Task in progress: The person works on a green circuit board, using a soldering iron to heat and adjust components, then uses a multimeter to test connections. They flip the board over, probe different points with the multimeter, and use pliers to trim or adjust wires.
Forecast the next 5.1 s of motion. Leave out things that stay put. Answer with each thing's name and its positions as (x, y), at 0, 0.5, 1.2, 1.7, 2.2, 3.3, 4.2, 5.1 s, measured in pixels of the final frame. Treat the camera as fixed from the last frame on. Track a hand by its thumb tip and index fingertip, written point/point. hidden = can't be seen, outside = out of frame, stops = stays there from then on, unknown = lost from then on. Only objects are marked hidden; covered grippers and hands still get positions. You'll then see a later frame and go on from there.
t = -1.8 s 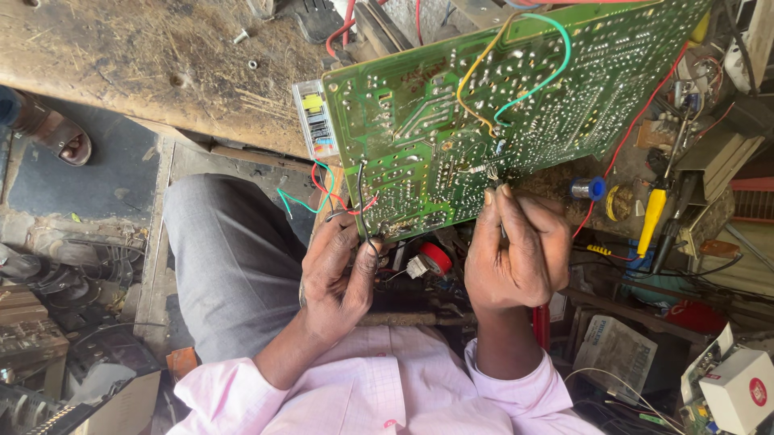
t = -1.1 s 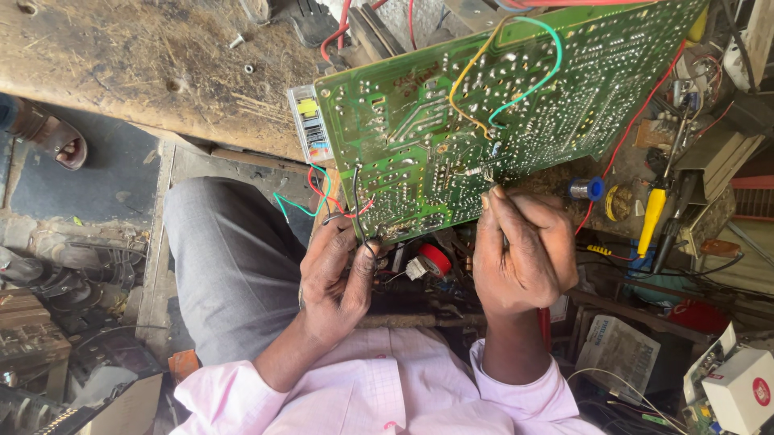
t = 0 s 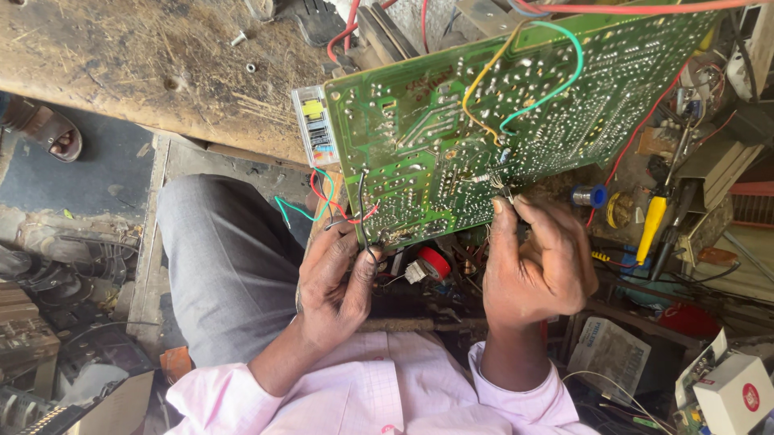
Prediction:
green and orange circuit board: (498, 123) (408, 7) outside outside outside (363, 9) (430, 30) (576, 94)
small black component with metal legs: (503, 192) (409, 71) (389, 44) (400, 49) (378, 54) (370, 80) (434, 96) (636, 205)
left hand: (377, 251)/(375, 231) (290, 141)/(289, 119) (271, 121)/(269, 101) (287, 130)/(284, 105) (268, 141)/(266, 120) (243, 156)/(242, 131) (308, 172)/(311, 154) (413, 266)/(427, 248)
right hand: (502, 201)/(527, 201) (407, 81)/(417, 68) (393, 58)/(402, 41) (407, 66)/(409, 41) (392, 80)/(388, 48) (373, 86)/(391, 47) (428, 100)/(450, 78) (601, 202)/(695, 180)

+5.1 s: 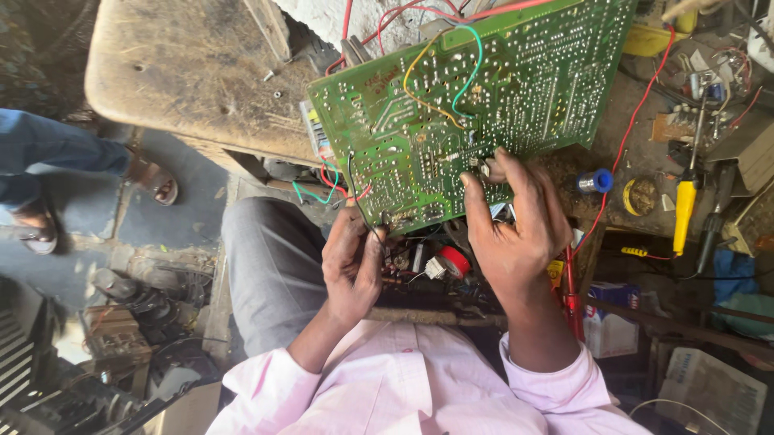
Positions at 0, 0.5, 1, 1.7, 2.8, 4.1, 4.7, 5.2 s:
green and orange circuit board: (467, 111) (495, 142) (504, 163) (499, 179) (517, 250) (436, 112) (434, 102) (434, 102)
small black component with metal legs: (484, 169) (600, 263) (741, 378) hidden hidden hidden (550, 197) (599, 392)
left hand: (377, 228)/(386, 216) (445, 337)/(451, 324) (473, 383)/(477, 377) (476, 374)/(471, 349) outside (346, 265)/(350, 249) (280, 272)/(266, 258) (324, 391)/(315, 393)
right hand: (473, 172)/(500, 149) (590, 293)/(627, 292) (754, 389)/(761, 367) outside (751, 367)/outside (552, 60)/(561, 27) (564, 203)/(557, 181) (607, 404)/(613, 379)

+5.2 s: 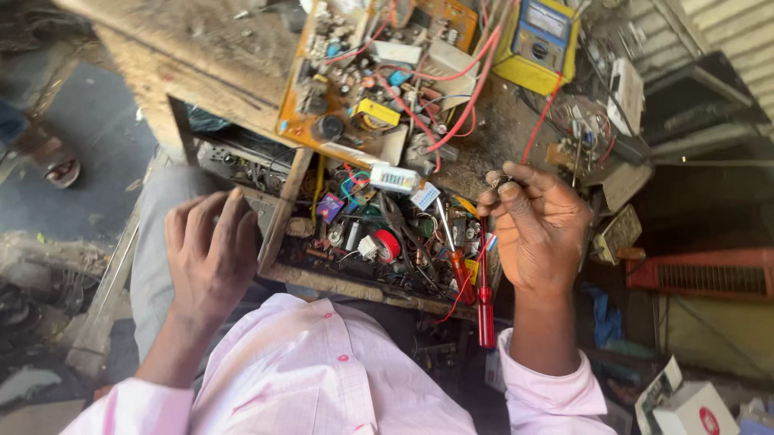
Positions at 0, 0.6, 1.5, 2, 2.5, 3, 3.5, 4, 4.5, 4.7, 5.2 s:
small black component with metal legs: (502, 181) (474, 27) outside outside hidden hidden hidden hidden hidden hidden hidden
left hand: (247, 215)/(240, 191) (215, 18)/outside outside (323, 5)/outside (291, 1)/outside outside outside outside stops
right hand: (508, 190)/(512, 166) (479, 33)/(475, 12) outside outside outside outside outside outside outside outside outside

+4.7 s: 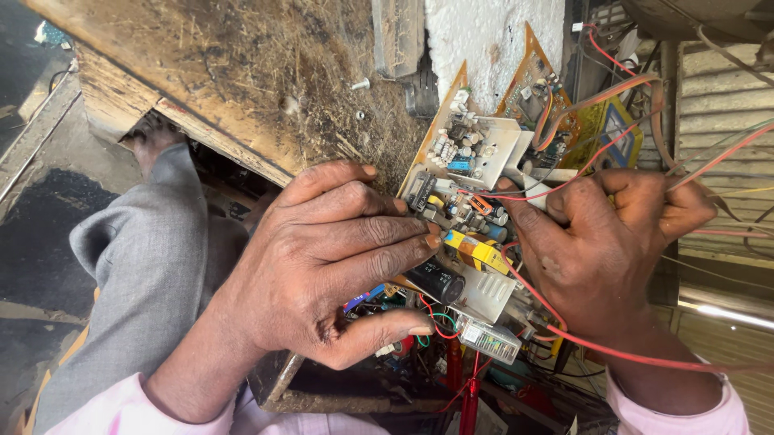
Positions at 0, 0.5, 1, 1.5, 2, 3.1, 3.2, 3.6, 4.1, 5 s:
left hand: (427, 333)/(432, 241) (433, 321)/(432, 241) (430, 318)/(430, 238) (430, 309)/(425, 239) (427, 303)/(429, 234) (440, 296)/(441, 236) (441, 303)/(442, 238) (415, 297)/(448, 252) (409, 299)/(441, 251) (409, 286)/(443, 242)

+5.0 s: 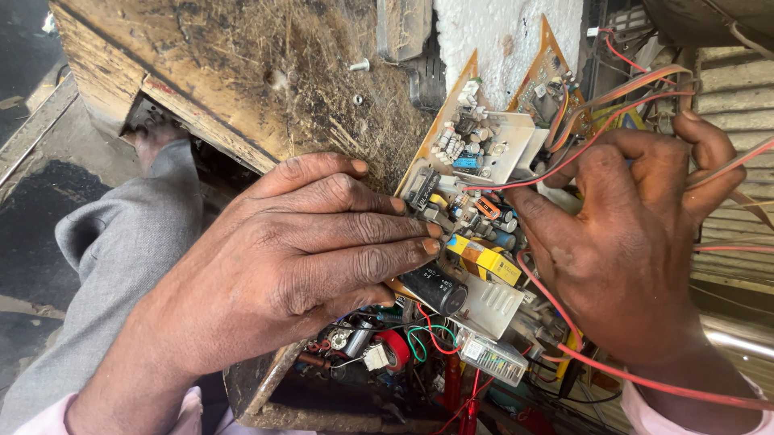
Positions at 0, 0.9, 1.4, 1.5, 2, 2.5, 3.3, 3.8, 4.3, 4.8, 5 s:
green and orange circuit board: (487, 208) (487, 208) (487, 208) (487, 208) (487, 208) (483, 200) (467, 187) stops
left hand: (383, 305)/(426, 250) (383, 307)/(428, 249) (379, 302)/(424, 251) (378, 303)/(423, 253) (370, 309)/(421, 235) (335, 283)/(344, 244) (307, 232)/(324, 189) (305, 227)/(325, 180) (314, 224)/(329, 176) (313, 219)/(327, 171) (315, 220)/(331, 165)
right hand: (521, 209)/(518, 199) (519, 211)/(522, 196) (516, 206)/(525, 198) (515, 202)/(525, 198) (524, 214)/(522, 195) (514, 215)/(508, 183) (499, 186)/(490, 153) (504, 189)/(491, 157) (509, 170)/(497, 131) stops

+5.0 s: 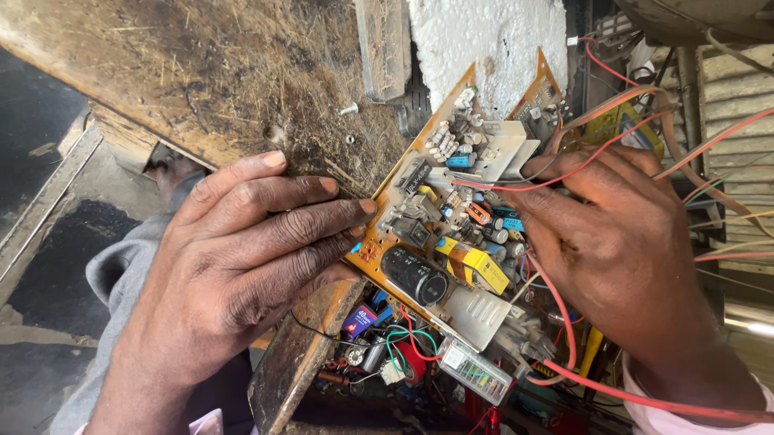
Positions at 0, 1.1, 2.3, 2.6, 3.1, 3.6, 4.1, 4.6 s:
green and orange circuit board: (478, 213) (481, 211) (483, 212) (484, 211) (481, 213) (452, 221) (355, 199) (295, 167)
left hand: (347, 277)/(357, 229) (339, 281)/(353, 233) (339, 288)/(349, 240) (336, 289)/(345, 244) (343, 292)/(351, 242) (376, 429)/(378, 376) outside outside
right hand: (518, 206)/(506, 181) (519, 201)/(518, 181) (521, 200)/(518, 177) (517, 204)/(513, 189) (525, 213)/(506, 191) (624, 391)/(604, 369) outside outside

